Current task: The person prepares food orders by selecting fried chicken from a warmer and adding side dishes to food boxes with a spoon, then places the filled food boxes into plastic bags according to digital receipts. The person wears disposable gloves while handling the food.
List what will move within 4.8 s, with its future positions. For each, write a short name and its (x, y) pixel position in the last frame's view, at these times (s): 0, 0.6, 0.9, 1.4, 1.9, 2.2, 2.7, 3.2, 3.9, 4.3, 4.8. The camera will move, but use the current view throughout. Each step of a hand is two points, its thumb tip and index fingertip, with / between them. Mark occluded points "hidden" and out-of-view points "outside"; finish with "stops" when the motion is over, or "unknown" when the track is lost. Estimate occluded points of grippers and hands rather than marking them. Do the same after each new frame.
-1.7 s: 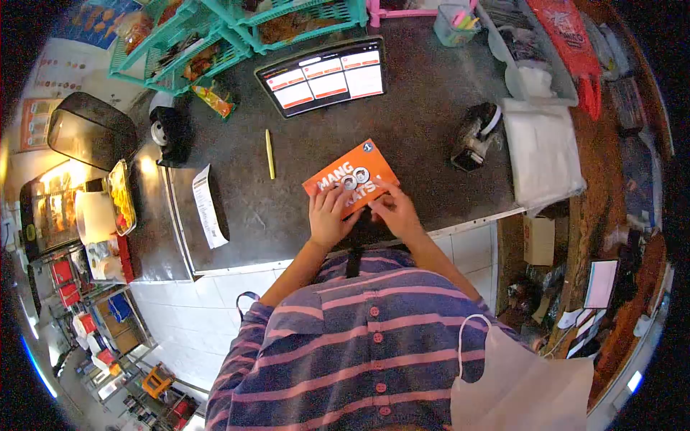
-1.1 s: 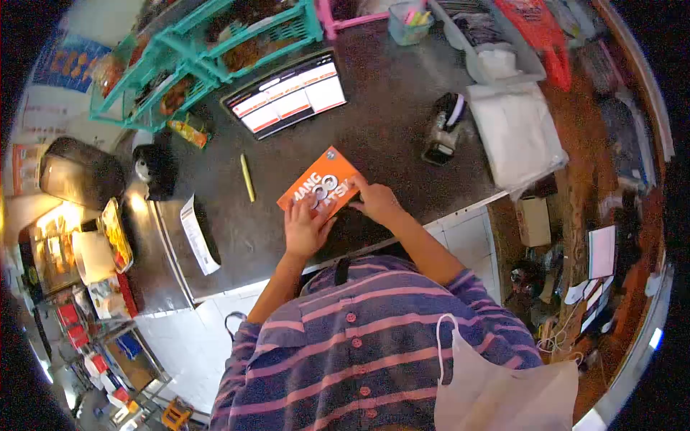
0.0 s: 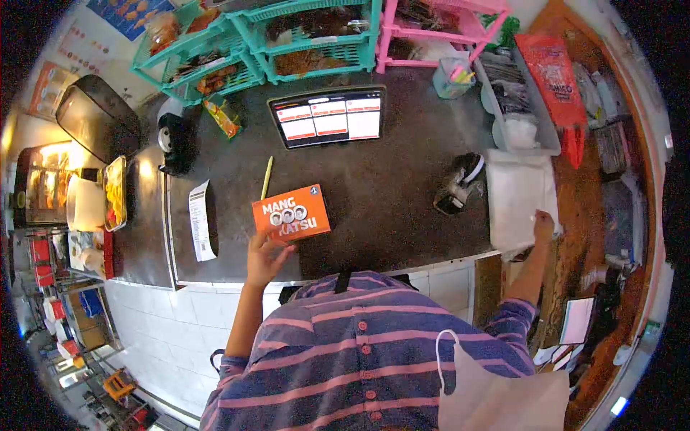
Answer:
clear plastic bag: (522, 199) (462, 178) (285, 238) (199, 288) (203, 263) (222, 266) (229, 268) (231, 278) (242, 299) (231, 308) (228, 306)
left hand: (289, 248)/(284, 244) (305, 265)/(317, 243) (288, 253)/(295, 238) (159, 304)/(164, 292) (194, 283)/(190, 273) (232, 293)/(231, 286) (233, 292)/(230, 284) (241, 298)/(239, 288) (235, 302)/(236, 299) (226, 312)/(228, 312) (227, 327)/(226, 326)
right hand: (538, 210)/(537, 213) (488, 218)/(503, 219) (318, 258)/(325, 245) (237, 275)/(232, 269) (240, 286)/(246, 282) (245, 283)/(248, 280) (245, 281)/(250, 280) (244, 285)/(249, 282) (240, 307)/(243, 304) (232, 319)/(247, 317) (230, 319)/(254, 311)

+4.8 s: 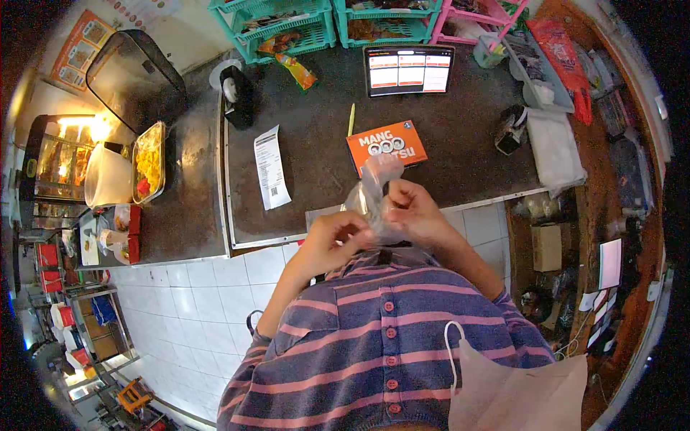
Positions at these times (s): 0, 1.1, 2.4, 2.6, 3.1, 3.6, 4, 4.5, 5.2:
orange Mang Katsu food box: (386, 148) (386, 148) (386, 148) (386, 148) (392, 134) (291, 179) (326, 202) (385, 172) (458, 146)
clear plastic bag: (372, 205) (356, 191) (365, 165) (363, 163) (307, 181) (323, 210) (292, 213) (385, 157) (500, 106)
left hand: (369, 233)/(366, 234) (310, 209)/(309, 202) (296, 199)/(290, 196) (305, 185)/(301, 173) (290, 178)/(285, 171) (288, 193)/(277, 181) (249, 223)/(242, 213) (326, 159)/(313, 135) (467, 88)/(452, 98)
right hand: (379, 217)/(402, 207) (411, 176)/(411, 169) (445, 130)/(456, 139) (412, 141)/(414, 128) (403, 155)/(375, 121) (322, 194)/(281, 146) (336, 224)/(308, 185) (442, 175)/(447, 157) (533, 67)/(535, 63)

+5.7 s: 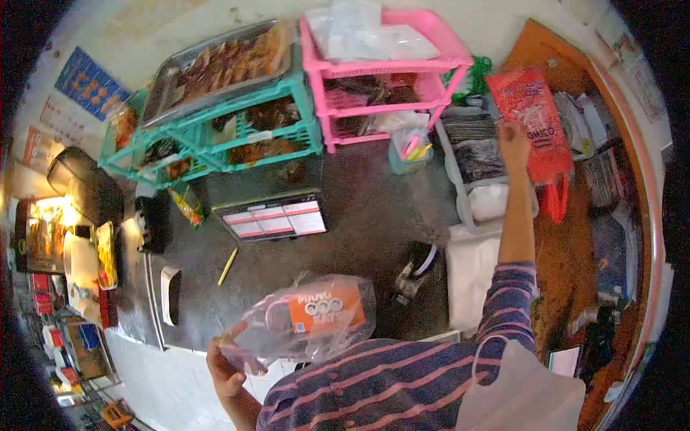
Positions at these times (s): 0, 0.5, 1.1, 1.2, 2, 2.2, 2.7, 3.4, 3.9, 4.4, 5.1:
orange Mang Katsu food box: (326, 306) (326, 306) (326, 306) (326, 306) (326, 306) (302, 307) (292, 291) (283, 275) (280, 315) (286, 309) (289, 313)
clear plastic bag: (307, 320) (252, 371) (281, 345) (287, 347) (247, 383) (242, 374) (253, 376) (277, 299) (275, 329) (287, 323) (266, 328)
wrapped black cutlery: (498, 134) (245, 347) hidden hidden hidden hidden hidden hidden hidden hidden (284, 326)
left hand: (240, 378)/(228, 339) (243, 372)/(214, 347) (249, 366)/(246, 347) (241, 373)/(235, 355) (244, 410)/(239, 394) (263, 364)/(251, 342) (311, 366)/(321, 356) (265, 294)/(270, 290) (251, 312)/(263, 311) (266, 313)/(265, 310) (263, 330)/(257, 329)
right hand: (501, 128)/(503, 128) (261, 365)/(268, 356) (282, 346)/(281, 335) (288, 333)/(285, 319) (253, 380)/(241, 374) (239, 429)/(221, 430) (199, 396)/(184, 388) (295, 316)/(301, 298) (413, 155)/(413, 147) (400, 137)/(404, 135) (404, 187)/(408, 182)

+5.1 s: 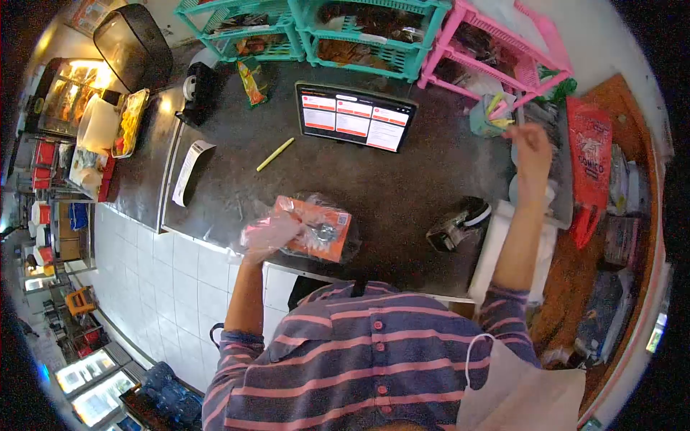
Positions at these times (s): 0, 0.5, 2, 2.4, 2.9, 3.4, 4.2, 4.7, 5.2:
orange Mang Katsu food box: (312, 228) (308, 228) (312, 225) (313, 222) (318, 220) (312, 207) (304, 213) stops
clear plastic bag: (300, 228) (299, 241) (299, 196) (296, 199) (289, 208) (291, 231) (264, 217) stops
short GoFood receipt: (189, 172) (189, 172) (189, 172) (189, 172) (189, 172) (189, 172) (191, 173) (186, 181) (197, 186)
left hand: (296, 230)/(289, 227) (288, 228)/(290, 215) (300, 215)/(308, 207) (298, 216)/(306, 209) (294, 218)/(302, 213) (284, 223)/(295, 217) (201, 160)/(194, 149) (196, 167)/(183, 162) (201, 176)/(194, 178)
right hand: (510, 130)/(514, 129) (322, 222)/(324, 214) (303, 233)/(303, 224) (303, 233)/(305, 223) (297, 234)/(297, 224) (316, 240)/(311, 229) (358, 155)/(358, 134) (440, 240)/(462, 251) (455, 232)/(473, 228)

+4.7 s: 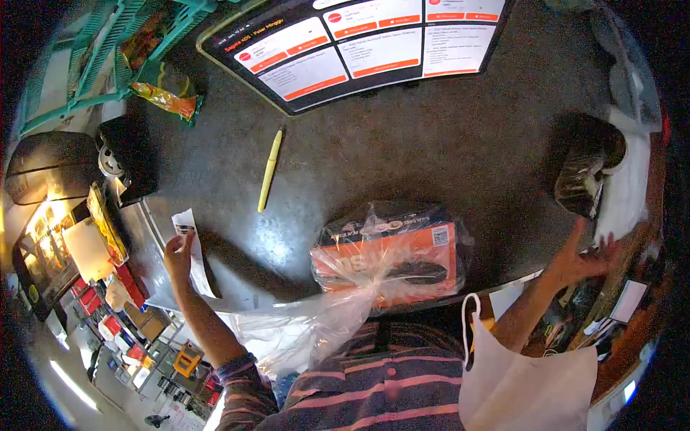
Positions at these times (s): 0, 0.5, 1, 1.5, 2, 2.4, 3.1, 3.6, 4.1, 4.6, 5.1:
orange Mang Katsu food box: (385, 262) (385, 262) (385, 262) (385, 262) (385, 262) (385, 262) (385, 262) (385, 262) (385, 262) (388, 268) (387, 240)
clear plastic bag: (361, 286) (361, 286) (361, 286) (361, 286) (361, 286) (361, 286) (361, 286) (361, 286) (361, 286) (346, 280) (334, 268)
short GoFood receipt: (194, 252) (203, 279) hidden hidden (561, 267) (569, 238) (572, 240) (558, 254) (460, 334) (399, 302) (383, 277)
strip of clear tape: hidden hidden hidden hidden hidden (600, 224) (592, 239) (579, 246) (458, 327) (386, 287) hidden
left hand: (190, 234)/(174, 236) (196, 272)/(191, 273) unknown
right hand: (582, 215)/(612, 233) (586, 184)/(607, 173) (602, 174)/(594, 175) (611, 202)/(607, 202) (610, 238)/(611, 239) (601, 237)/(597, 235) (582, 275)/(574, 275) (573, 284)/(570, 285) (506, 333)/(512, 326) (437, 296)/(453, 278) (442, 285)/(450, 235)

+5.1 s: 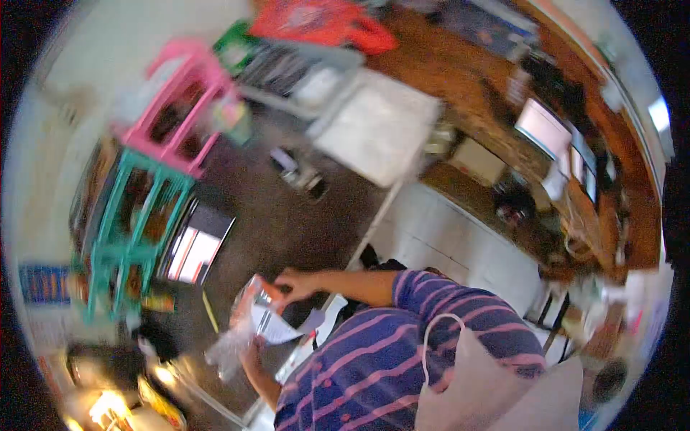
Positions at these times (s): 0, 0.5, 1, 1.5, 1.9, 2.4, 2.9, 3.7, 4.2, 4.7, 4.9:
orange Mang Katsu food box: (257, 305) (412, 167) (476, 95) (478, 70) stops
clear plastic bag: (244, 329) (391, 157) (472, 80) (471, 58) stops
short GoFood receipt: (280, 325) (415, 176) (472, 106) (475, 83) stops
long ShopeeFood receipt: hidden (608, 159) (608, 159) (608, 159) (608, 159) (608, 159) (619, 158) (636, 151) (634, 147) (623, 143) (615, 139)
left hand: (253, 336)/(252, 334) (343, 232)/(332, 209) (471, 130)/(466, 124) (474, 97)/(469, 89) (476, 79)/(466, 61) (513, 96)/(503, 76) (585, 116)/(583, 110) (639, 130)/(645, 144) (641, 123)/(647, 134) (635, 128)/(634, 129) (623, 131)/(620, 131)
right hand: (284, 304)/(277, 283) (455, 158)/(445, 153) (501, 103)/(500, 105) (509, 85)/(500, 87) (605, 159)/(603, 157) (609, 178)/(608, 178) (612, 171)/(612, 168) (624, 186)/(623, 180) (620, 187)/(619, 181) (607, 185)/(604, 182) (592, 181)/(593, 179)

